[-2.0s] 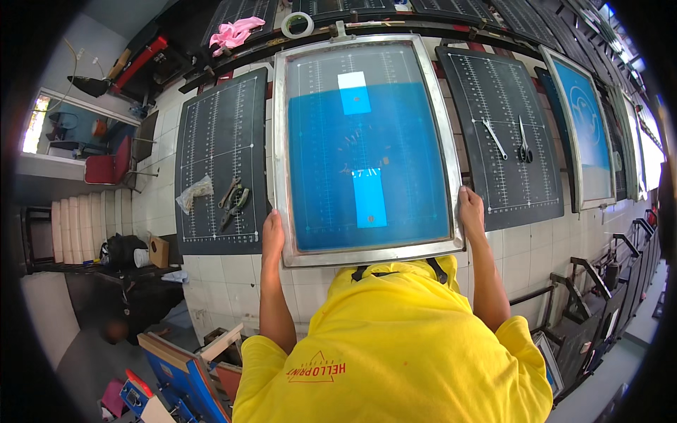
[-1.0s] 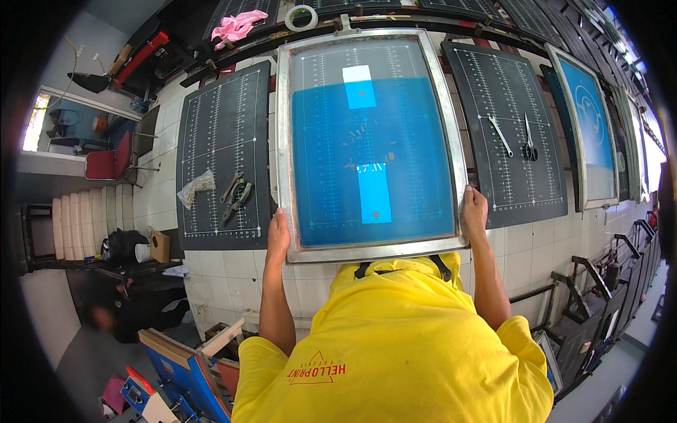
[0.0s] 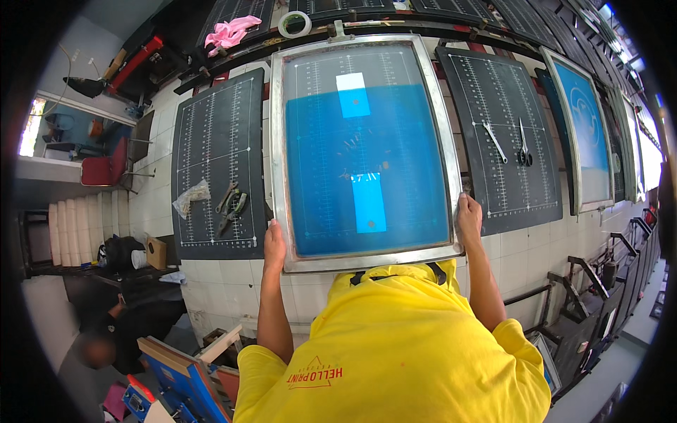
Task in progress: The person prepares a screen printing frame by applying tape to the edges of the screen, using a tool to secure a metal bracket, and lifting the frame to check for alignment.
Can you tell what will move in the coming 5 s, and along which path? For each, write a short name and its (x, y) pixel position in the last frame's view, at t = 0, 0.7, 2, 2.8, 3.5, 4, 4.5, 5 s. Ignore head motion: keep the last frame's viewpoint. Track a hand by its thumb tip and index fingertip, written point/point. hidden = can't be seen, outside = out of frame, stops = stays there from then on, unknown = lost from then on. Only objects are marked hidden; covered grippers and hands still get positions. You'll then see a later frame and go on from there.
aluminium screen printing frame with blue mesh: (364, 150) (364, 148) (356, 133) stops
silver combination wrench: (495, 142) (497, 143) (425, 49) (295, 43) (293, 50) (305, 46) (300, 34) (314, 34)
left hand: (272, 220)/(283, 227) (275, 224)/(280, 226) (268, 68)/(266, 64) (276, 56)/(280, 61) (276, 57)/(280, 62) (276, 57)/(281, 60) (281, 55)/(283, 59) (275, 55)/(276, 55)
right hand: (464, 193)/(459, 201) (502, 161)/(508, 159) (435, 56)/(434, 52) (303, 40)/(301, 40) (295, 45)/(294, 46) (316, 44)/(314, 43) (309, 34)/(307, 31) (312, 38)/(319, 37)

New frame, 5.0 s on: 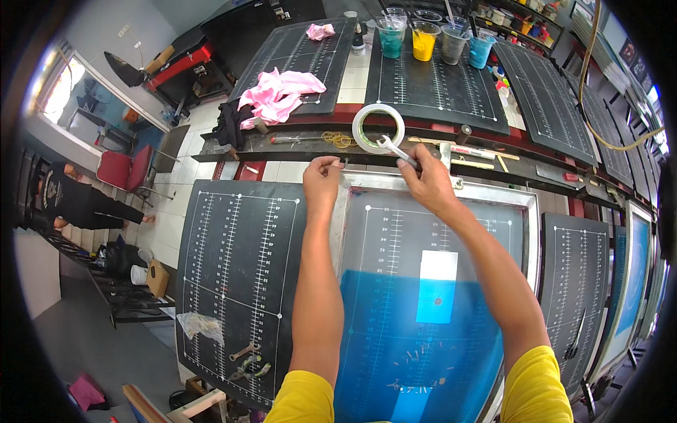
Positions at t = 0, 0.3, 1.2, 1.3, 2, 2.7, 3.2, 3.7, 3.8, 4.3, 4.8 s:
silver combination wrench: (405, 157) (399, 162) (396, 157) (395, 158) (398, 154) (400, 155) (394, 166) (386, 163) (380, 164) (350, 158) (333, 158)
left hand: (337, 162)/(338, 159) (339, 164)/(340, 173) (330, 164)/(336, 170) (331, 162)/(336, 168) (342, 163)/(343, 165) (342, 163)/(341, 168) (335, 162)/(344, 163) (337, 161)/(346, 164) (338, 160)/(348, 163) (338, 159)/(344, 161) (345, 162)/(350, 163)
right hand: (402, 164)/(410, 162) (395, 169)/(404, 166) (394, 166)/(400, 163) (393, 165)/(399, 163) (396, 161)/(401, 162) (396, 164)/(402, 164) (392, 173)/(397, 169) (393, 167)/(392, 163) (388, 168)/(387, 167) (361, 159)/(362, 159) (338, 151)/(337, 149)

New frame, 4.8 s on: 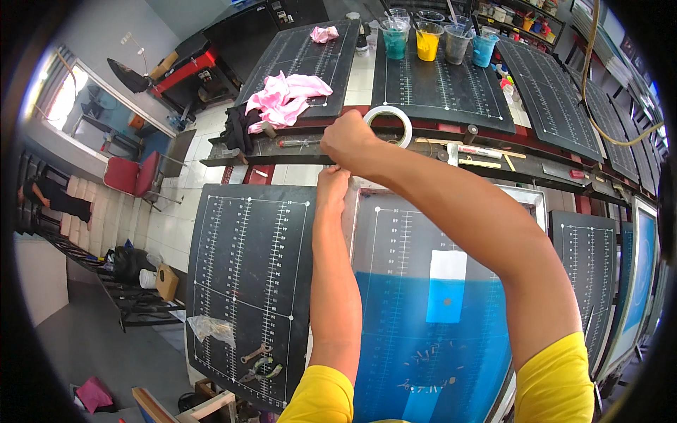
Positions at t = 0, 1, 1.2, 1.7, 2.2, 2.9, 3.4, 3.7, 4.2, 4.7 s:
silver combination wrench: (338, 162) (362, 158) (362, 159) (363, 159) (364, 159) (380, 160) (380, 167) (371, 165) (328, 158) (381, 163)
left hand: (350, 165)/(355, 165) (342, 162)/(347, 178) (343, 162)/(349, 178) (343, 163)/(349, 179) (343, 162)/(347, 176) (342, 162)/(346, 169) (343, 162)/(346, 169) (343, 162)/(350, 171) (346, 155)/(351, 162) (341, 161)/(347, 171)
right hand: (344, 155)/(342, 152) (374, 157)/(374, 156) (376, 157)/(373, 154) (378, 158)/(375, 154) (377, 157)/(377, 155) (387, 162)/(390, 157) (386, 171)/(387, 166) (373, 168)/(374, 161) (322, 170)/(335, 163) (390, 160)/(391, 161)

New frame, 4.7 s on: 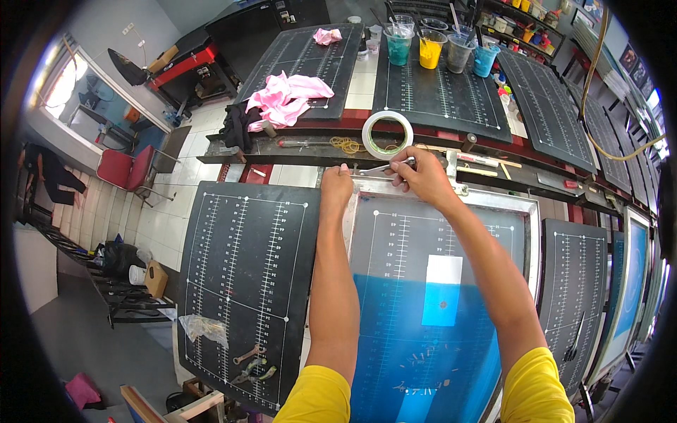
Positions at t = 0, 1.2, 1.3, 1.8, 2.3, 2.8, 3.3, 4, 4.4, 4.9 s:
aluminium screen printing frame with blue mesh: (432, 345) (432, 345) (432, 345) (432, 345) (432, 345) (432, 345) (429, 349) (427, 334) stops
silver combination wrench: (385, 167) (371, 159) (362, 159) (448, 224) (514, 284) (550, 322) (566, 352) (557, 361) stops
left hand: (344, 164)/(349, 173) (349, 164)/(357, 170) (346, 164)/(353, 170) (344, 161)/(355, 167) (345, 165)/(352, 171) (341, 187)/(326, 173) (318, 371)/(307, 354) (305, 384)/(308, 379) (303, 379)/(308, 371) (303, 382)/(309, 379)
right hand: (394, 165)/(395, 166) (368, 162)/(374, 162) (357, 155)/(368, 159) (356, 131)/(349, 158) (364, 115)/(357, 146) (549, 323)/(545, 322) (543, 367)/(546, 361) (503, 395)/(496, 393) (504, 390)/(498, 388) (505, 390)/(498, 391)

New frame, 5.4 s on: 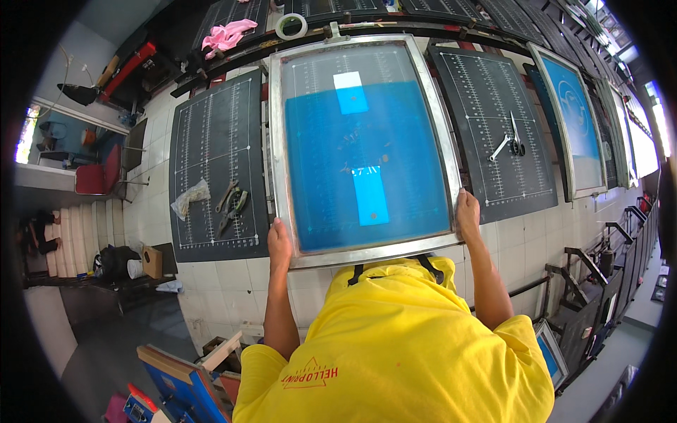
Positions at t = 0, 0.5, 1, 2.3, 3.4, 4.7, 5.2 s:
left hand: (276, 218)/(283, 223) (276, 225)/(283, 237) (273, 224)/(281, 233) (272, 224)/(280, 231) (274, 227)/(280, 234) (272, 197)/(272, 198) (265, 146)/(262, 146)
right hand: (463, 189)/(460, 201) (463, 198)/(460, 207) (464, 198)/(462, 210) (463, 196)/(460, 207) (464, 198)/(462, 197) (495, 159)/(503, 168) (498, 163)/(503, 170)

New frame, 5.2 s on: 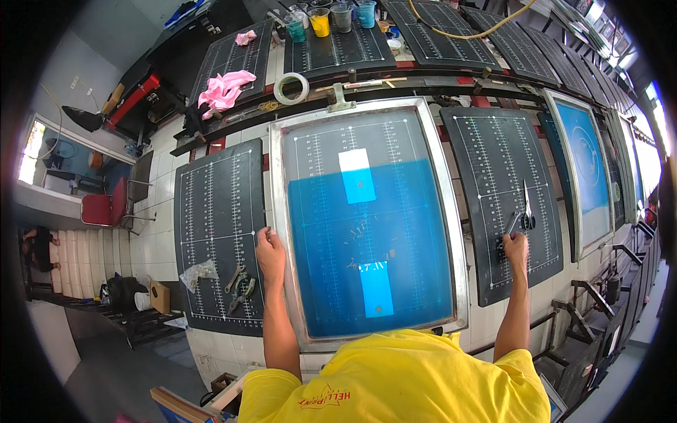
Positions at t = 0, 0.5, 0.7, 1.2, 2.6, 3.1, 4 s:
silver combination wrench: (513, 224) (431, 146) (402, 126) (374, 133) (347, 120) (332, 124) (373, 112)
left hand: (271, 231)/(268, 229) (271, 163)/(267, 165) (275, 162)/(273, 168) stops
right hand: (506, 234)/(511, 239) (444, 158)/(443, 161) (413, 134)/(414, 138) (369, 116)/(367, 125) (344, 115)/(344, 122) (335, 119)/(328, 126) (366, 110)/(370, 122)

